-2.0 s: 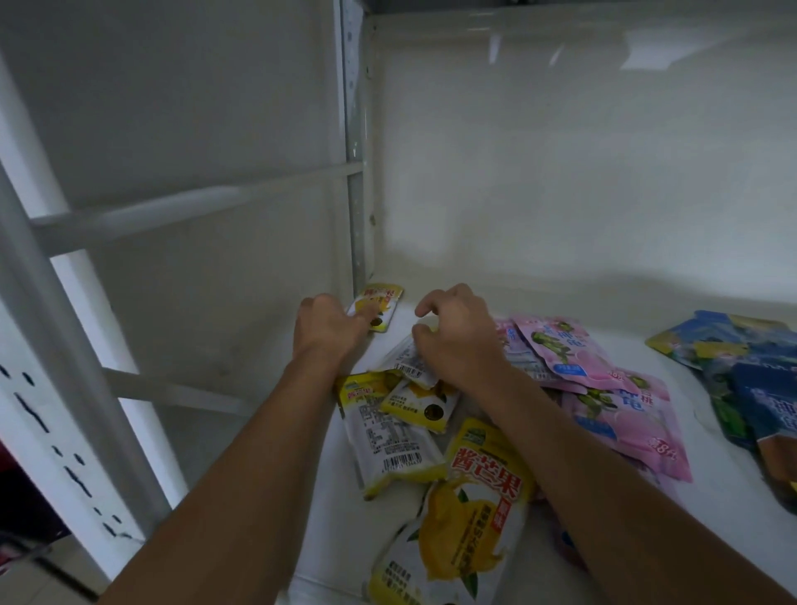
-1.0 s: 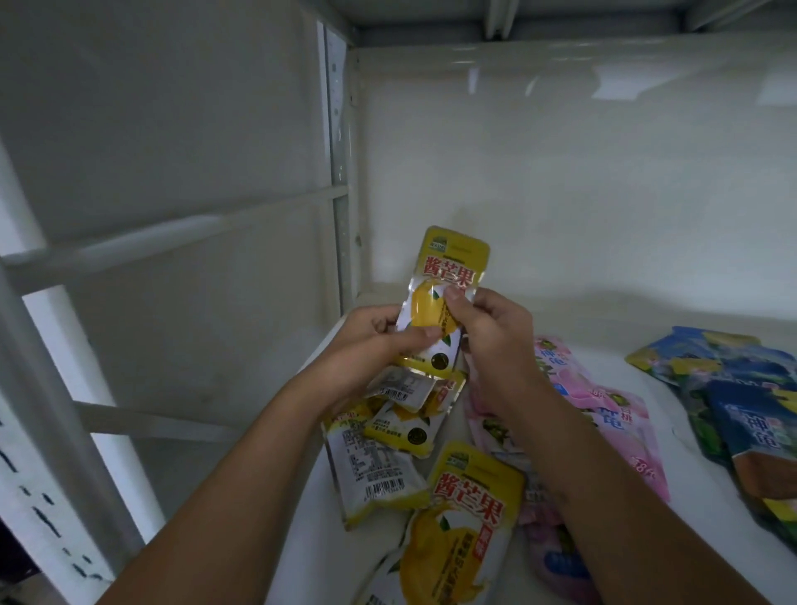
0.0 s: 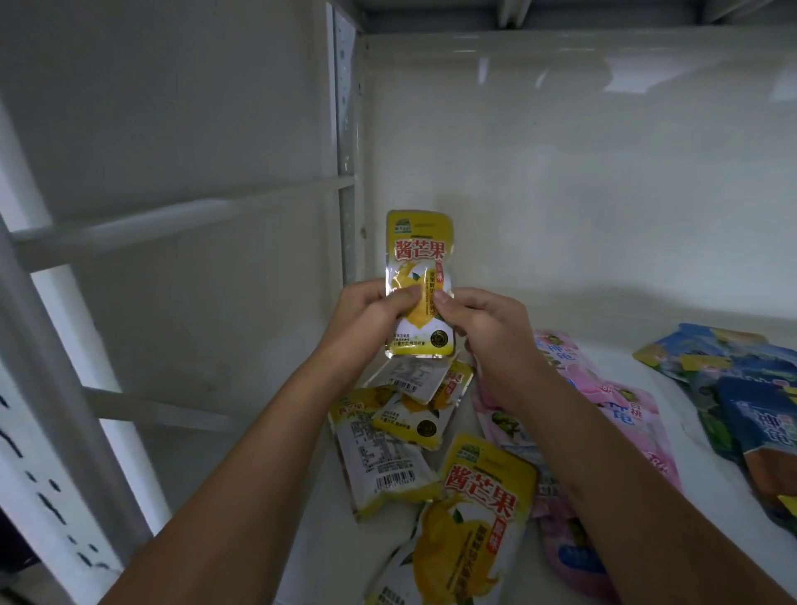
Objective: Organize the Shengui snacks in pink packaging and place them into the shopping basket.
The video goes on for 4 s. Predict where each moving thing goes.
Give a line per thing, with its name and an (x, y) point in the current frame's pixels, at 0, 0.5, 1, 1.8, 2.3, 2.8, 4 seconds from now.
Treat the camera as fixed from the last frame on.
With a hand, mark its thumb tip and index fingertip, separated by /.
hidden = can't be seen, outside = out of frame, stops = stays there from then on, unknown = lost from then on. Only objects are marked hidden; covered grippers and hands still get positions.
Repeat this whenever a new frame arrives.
small yellow mango snack packet: (420, 283) (401, 286) (396, 296) (406, 290) (430, 302) (433, 306) (402, 345)
left hand: (417, 290)/(423, 308) (404, 279)/(410, 276) (410, 276)/(409, 277) (417, 288)/(414, 285) (425, 317)/(429, 321) (430, 320)/(435, 316) (521, 314)/(538, 314)
right hand: (435, 296)/(426, 308) (404, 306)/(416, 335) (404, 319)/(416, 341) (438, 295)/(427, 296) (448, 292)/(432, 299) (452, 286)/(441, 314) (575, 363)/(595, 357)

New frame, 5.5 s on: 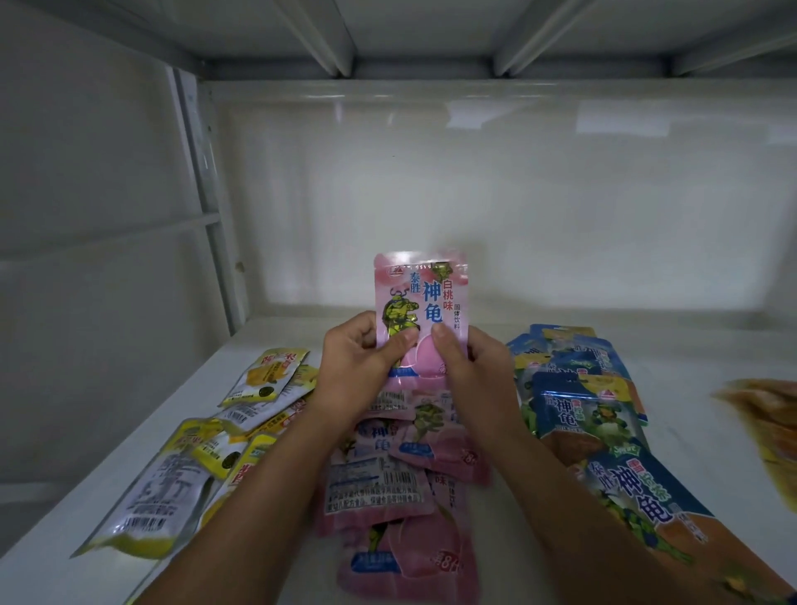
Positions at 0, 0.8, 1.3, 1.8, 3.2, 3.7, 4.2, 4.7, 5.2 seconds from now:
pink Shengui snack packet: (422, 317) (413, 337) (424, 328) (422, 318) (402, 321) (414, 319) (425, 317) (429, 317) (406, 318)
left hand: (411, 337)/(408, 344) (402, 326)/(409, 333) (417, 336)/(422, 353) (415, 347)/(421, 352) (401, 318)/(410, 330) (405, 349)/(412, 351) (415, 355)/(413, 356) (408, 341)/(383, 328) (390, 343)/(411, 339)
right hand: (438, 325)/(441, 365) (419, 335)/(415, 356) (434, 332)/(436, 364) (435, 326)/(438, 358) (411, 324)/(413, 353) (425, 331)/(422, 344) (431, 324)/(423, 344) (434, 334)/(443, 365) (418, 343)/(437, 321)

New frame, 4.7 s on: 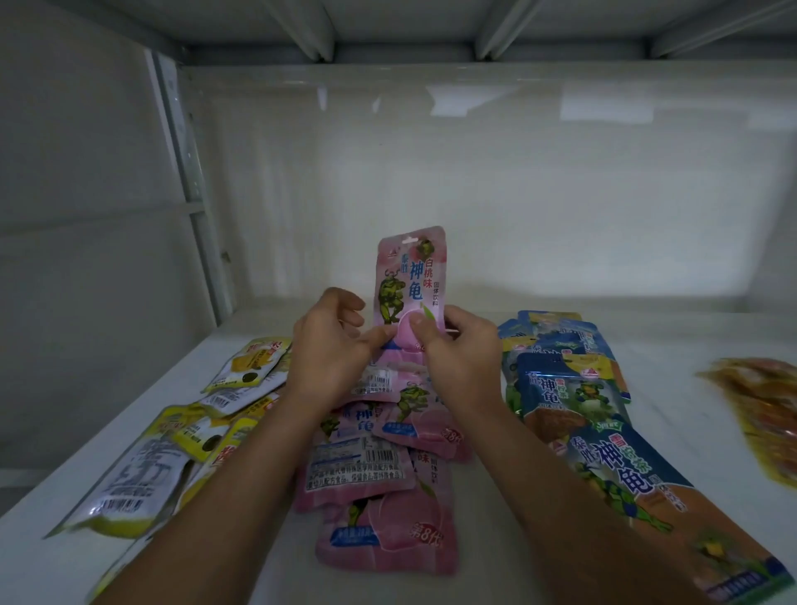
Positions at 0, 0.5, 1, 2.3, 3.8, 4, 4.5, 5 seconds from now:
pink Shengui snack packet: (410, 294) (388, 297) (386, 300) (398, 296) (405, 310) (407, 305) (392, 305) (381, 303)
left hand: (392, 323)/(367, 311) (374, 325)/(395, 321) (393, 321)/(395, 332) (395, 331)/(396, 334) (380, 314)/(388, 321) (389, 315)/(375, 335) (381, 292)/(383, 315) (368, 295)/(377, 314)
right hand: (417, 315)/(426, 344) (402, 325)/(422, 303) (413, 321)/(405, 323) (407, 319)/(414, 338) (410, 314)/(425, 356) (417, 309)/(421, 349) (401, 310)/(428, 350) (388, 319)/(395, 358)

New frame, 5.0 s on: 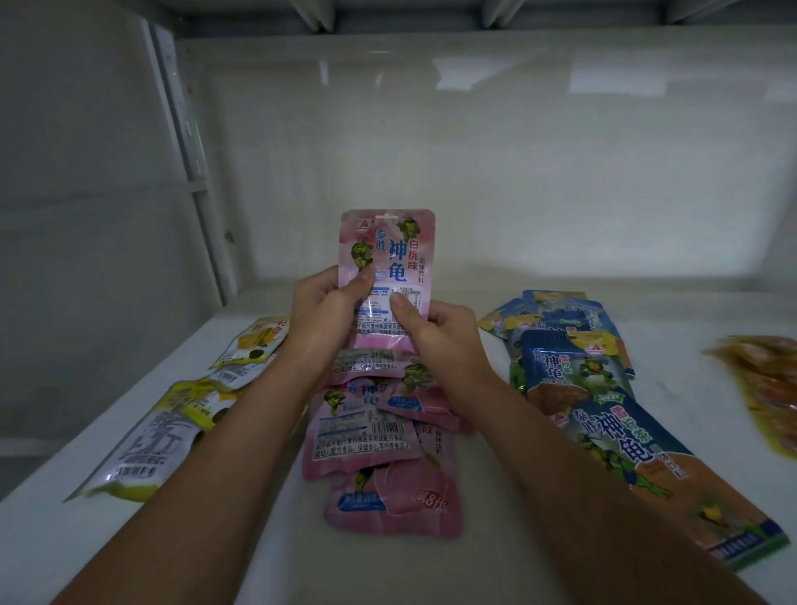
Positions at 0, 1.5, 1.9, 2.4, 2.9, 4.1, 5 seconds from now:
pink Shengui snack packet: (385, 279) (408, 265) (400, 258) (405, 262) (407, 271) (403, 287) (411, 272)
left hand: (373, 271)/(382, 290) (400, 287)/(388, 318) (397, 288)/(397, 294) (406, 300)/(404, 302) (403, 303)/(407, 303) (395, 300)/(399, 297) (378, 283)/(360, 281)
right hand: (392, 295)/(399, 334) (421, 284)/(426, 315) (418, 277)/(428, 324) (428, 282)/(435, 326) (413, 283)/(420, 322) (412, 297)/(404, 295) (424, 287)/(419, 306)

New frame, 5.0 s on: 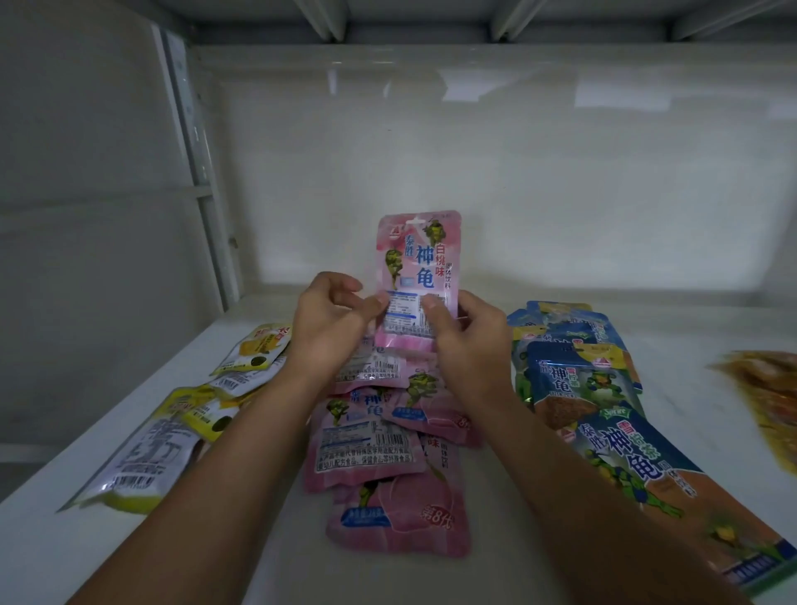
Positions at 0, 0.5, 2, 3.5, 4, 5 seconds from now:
pink Shengui snack packet: (417, 281) (403, 273) (410, 276) (413, 289) (405, 287) (490, 328)
pink Shengui snack packet: (376, 365) (376, 365) (376, 365) (376, 365) (376, 365) (363, 356)
left hand: (384, 291)/(366, 289) (385, 298)/(404, 303) (402, 303)/(407, 312) (407, 305)/(409, 299) (394, 304)/(399, 297) (353, 341)/(327, 337)
right hand: (431, 296)/(425, 315) (417, 303)/(433, 294) (419, 303)/(428, 337) (426, 295)/(415, 294) (416, 312)/(418, 306) (398, 355)/(397, 361)

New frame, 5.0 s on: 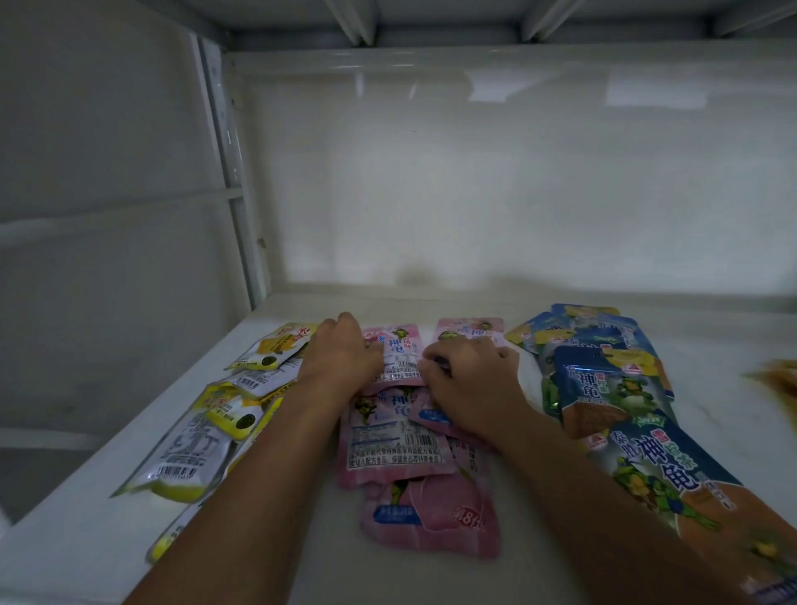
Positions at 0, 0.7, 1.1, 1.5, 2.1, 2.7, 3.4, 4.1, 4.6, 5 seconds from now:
pink Shengui snack packet: (391, 357) (402, 326) (419, 282) (419, 289) (428, 290) (416, 301) (443, 291) (445, 273) (431, 272) (430, 269)
left hand: (378, 341)/(353, 337) (374, 330)/(368, 315) (392, 303)/(399, 281) (420, 307)/(423, 304) (424, 299)/(430, 302) (415, 296)/(420, 288) (429, 321)/(433, 321) (431, 310)/(437, 304) (430, 310)/(440, 317) (432, 303)/(436, 301)
right hand: (424, 357)/(422, 362) (414, 353)/(435, 360) (433, 308)/(446, 311) (446, 312)/(445, 332) (434, 297)/(439, 322) (418, 303)/(423, 327) (453, 302)/(444, 300) (456, 294)/(449, 300) (456, 298)/(466, 334) (452, 295)/(474, 343)

